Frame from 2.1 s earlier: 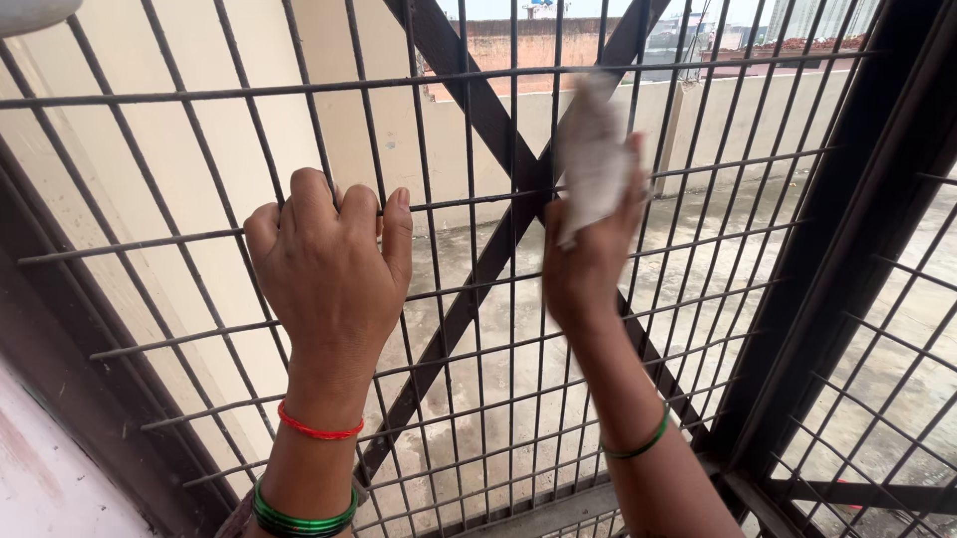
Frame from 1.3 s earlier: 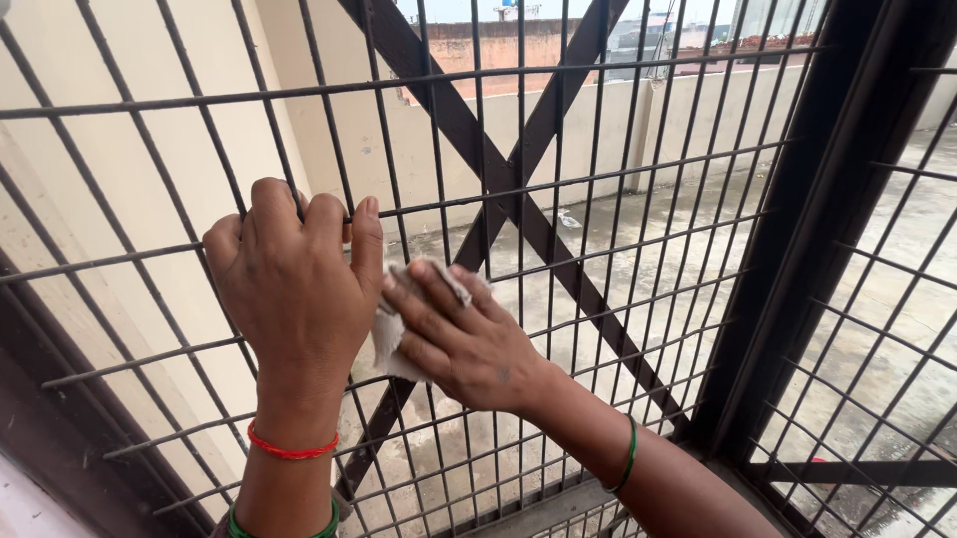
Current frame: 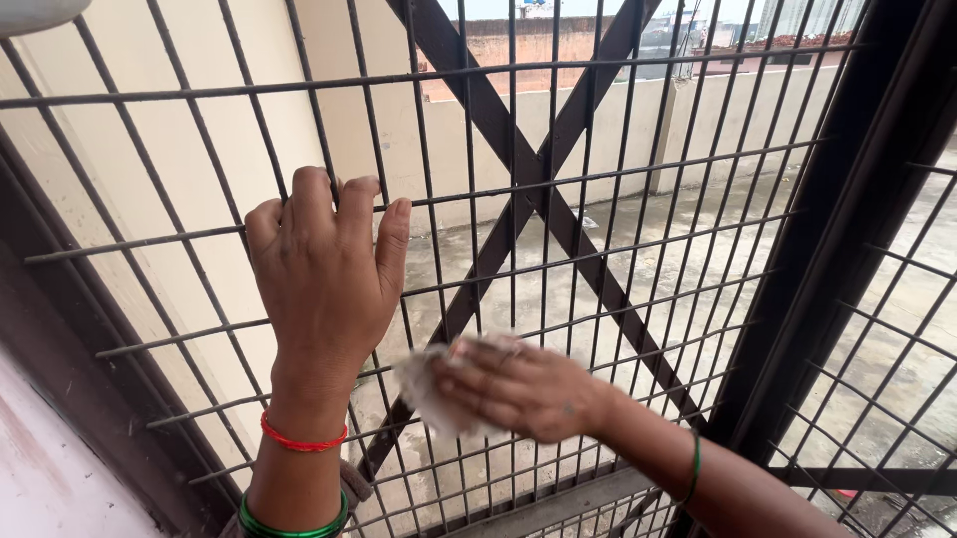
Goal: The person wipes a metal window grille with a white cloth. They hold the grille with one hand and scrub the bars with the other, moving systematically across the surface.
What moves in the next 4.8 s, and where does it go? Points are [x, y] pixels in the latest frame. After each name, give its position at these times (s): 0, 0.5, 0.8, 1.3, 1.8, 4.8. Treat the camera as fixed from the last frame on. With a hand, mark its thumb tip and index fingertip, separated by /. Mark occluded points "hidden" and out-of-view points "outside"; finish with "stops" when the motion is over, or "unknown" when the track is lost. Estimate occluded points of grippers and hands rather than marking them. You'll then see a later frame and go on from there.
white cloth: [449, 389] [446, 386] [618, 174] [652, 286] [500, 419] [290, 188]
left hand: [401, 202]/[369, 195] [399, 200]/[366, 206] [404, 206]/[368, 212] [405, 204]/[371, 215] [464, 352]/[408, 269] [347, 216]/[316, 145]
right hand: [477, 398]/[443, 371] [464, 399]/[425, 378] [588, 224]/[591, 187] [625, 311]/[641, 283] [553, 411]/[522, 374] [602, 502]/[586, 509]

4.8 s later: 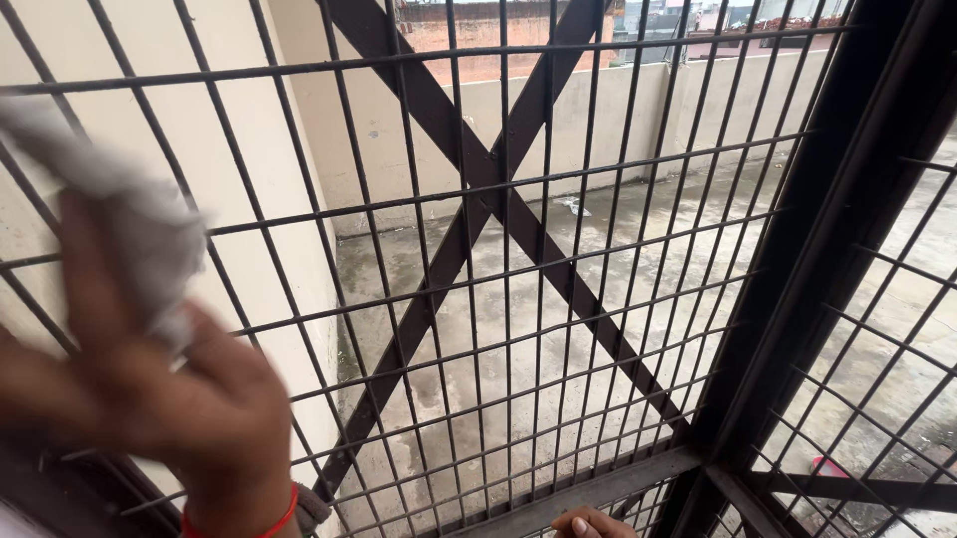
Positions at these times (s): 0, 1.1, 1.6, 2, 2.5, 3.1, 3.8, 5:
white cloth: [132, 217] [421, 312] [418, 177] [529, 423] [549, 419] [491, 131] [446, 259] [411, 222]
left hand: [219, 244]/[158, 166] [458, 361]/[460, 316] [466, 238]/[481, 183] [549, 470]/[551, 425] [513, 465]/[537, 416] [340, 209]/[271, 138] [332, 210]/[293, 212] [322, 213]/[294, 210]
right hand: [574, 514]/[558, 520] [559, 502]/[545, 495] [557, 500]/[544, 483] [552, 492]/[540, 465] [515, 502]/[530, 420] [475, 177]/[487, 104] [450, 271]/[437, 218] [391, 265]/[382, 206]

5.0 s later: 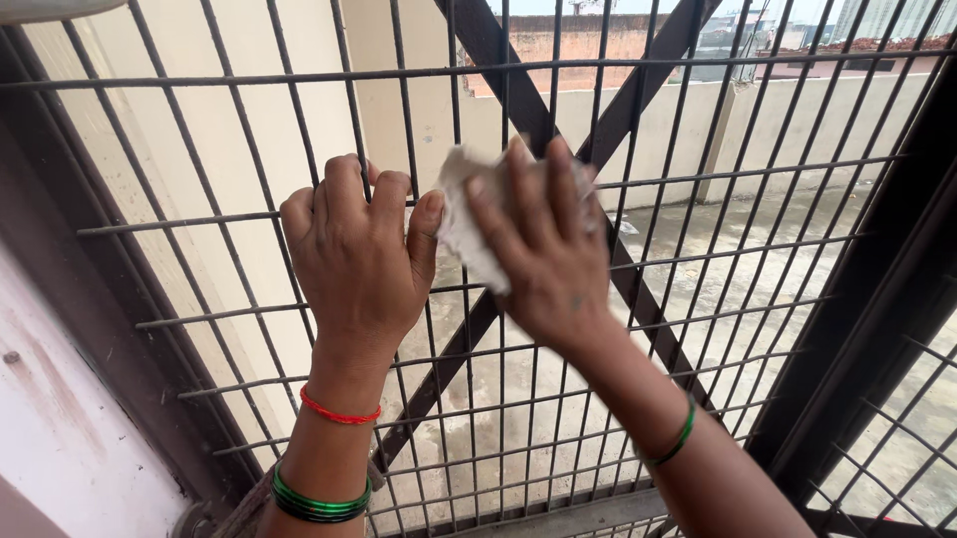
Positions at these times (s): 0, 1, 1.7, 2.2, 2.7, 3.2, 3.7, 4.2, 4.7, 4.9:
white cloth: [501, 209] [567, 330] [562, 277] [518, 411] [411, 398] [437, 305] [604, 202] [585, 308] [534, 396] [522, 449]
left hand: [435, 191]/[402, 189] [439, 188]/[400, 195] [434, 191]/[400, 192] [433, 190]/[398, 192] [429, 198]/[400, 195] [424, 198]/[402, 166] [431, 199]/[398, 191] [433, 200]/[395, 194] [550, 481]/[504, 415] [547, 498]/[500, 422]
right hand: [476, 250]/[478, 192] [566, 322]/[580, 279] [564, 291]/[570, 247] [551, 380]/[517, 355] [444, 395]/[405, 357] [407, 340]/[386, 291] [567, 248]/[570, 206] [577, 315]/[584, 290] [532, 426]/[526, 377] [535, 476]/[510, 415]

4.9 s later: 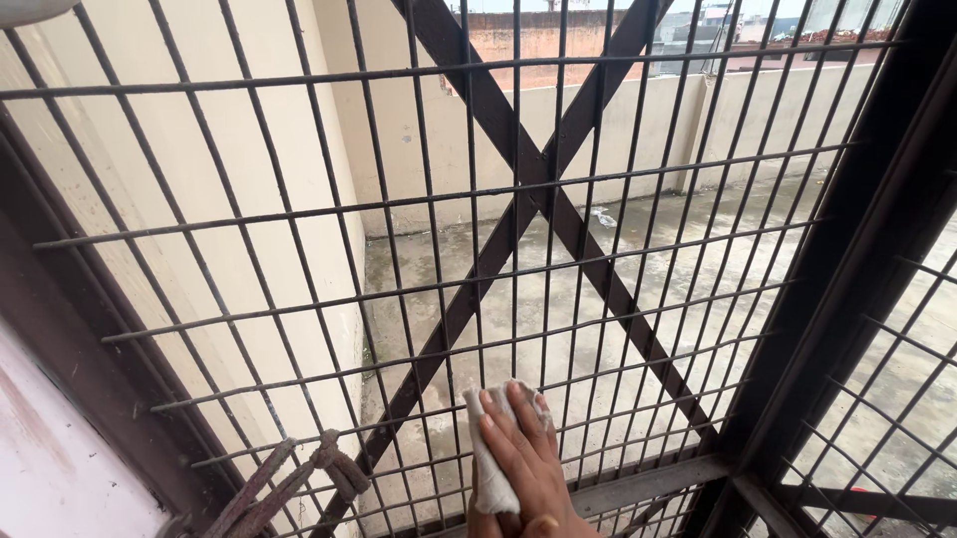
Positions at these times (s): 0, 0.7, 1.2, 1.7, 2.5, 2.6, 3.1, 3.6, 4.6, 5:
white cloth: [499, 445] [471, 330] [376, 241] [436, 343] [546, 466] [534, 442] [397, 388] [398, 186] [371, 411] [528, 106]
left hand: [525, 493]/[479, 420] [473, 379]/[496, 334] [416, 291]/[411, 241] [437, 357]/[399, 316] [536, 458]/[545, 431] [539, 448]/[537, 404] [408, 206]/[391, 173] [387, 225]/[331, 143] [373, 202]/[354, 203] [379, 203]/[359, 209]
right hand: [512, 472]/[486, 413] [505, 503]/[496, 476] [537, 475]/[526, 462] [537, 471]/[526, 461] [518, 474]/[506, 421] [525, 437]/[502, 389] [418, 356]/[387, 318] [409, 204]/[391, 144] [404, 386]/[369, 357] [537, 145]/[546, 79]

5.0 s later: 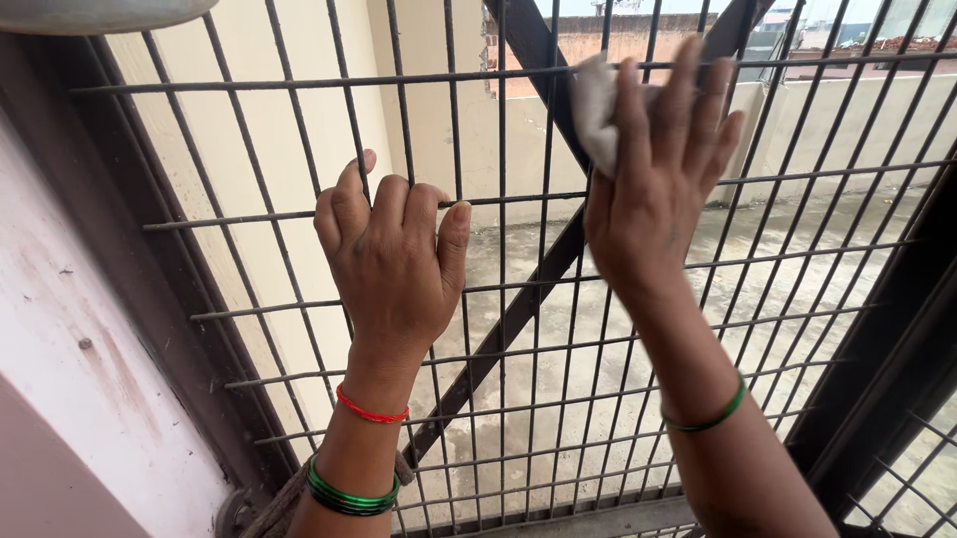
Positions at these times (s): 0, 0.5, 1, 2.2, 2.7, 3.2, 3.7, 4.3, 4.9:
white cloth: [610, 112] [648, 261] [575, 318] [501, 421] [593, 268] [686, 127] [598, 115] [464, 455] [476, 401]
left hand: [467, 202]/[440, 207] [470, 207]/[442, 205] [466, 202]/[439, 206] [471, 205]/[441, 204] [469, 204]/[437, 197] [468, 207]/[443, 196] [389, 216]/[385, 165] [406, 216]/[403, 195] [404, 215]/[404, 195]
right hand: [615, 150]/[632, 85] [639, 271]/[645, 230] [577, 306]/[586, 269] [521, 418]/[510, 383] [590, 278]/[597, 240] [678, 170]/[702, 118] [572, 147]/[588, 91] [491, 457]/[449, 430] [478, 417]/[442, 400]

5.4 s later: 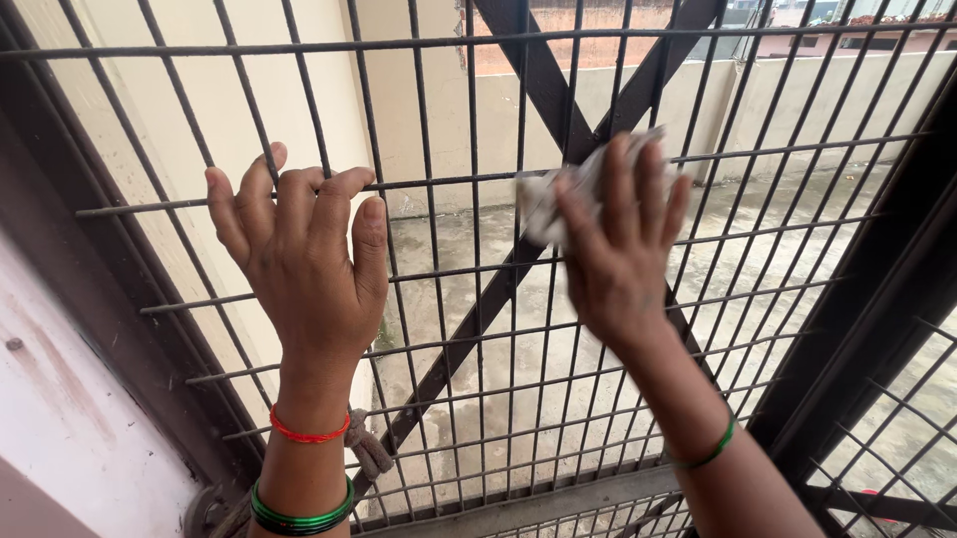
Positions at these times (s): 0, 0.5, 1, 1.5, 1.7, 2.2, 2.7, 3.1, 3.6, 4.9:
white cloth: [576, 191] [633, 246] [515, 419] [520, 388] [622, 353] [478, 461] [452, 204] [494, 313] [518, 161] [405, 187]
left hand: [373, 195]/[370, 177] [374, 194]/[370, 176] [380, 193]/[373, 178] [377, 193]/[369, 179] [392, 193]/[380, 168] [450, 457]/[442, 412] [462, 234]/[449, 175] [507, 331]/[522, 286] [510, 204]/[521, 147] [420, 229]/[417, 200]
right hand: [569, 226]/[554, 191] [616, 264]/[619, 235] [531, 409]/[515, 394] [533, 382]/[517, 363] [638, 362]/[636, 340] [498, 464]/[486, 421] [571, 354]/[522, 305] [518, 161]/[534, 86] [561, 175]/[595, 102] [575, 184]/[588, 128]

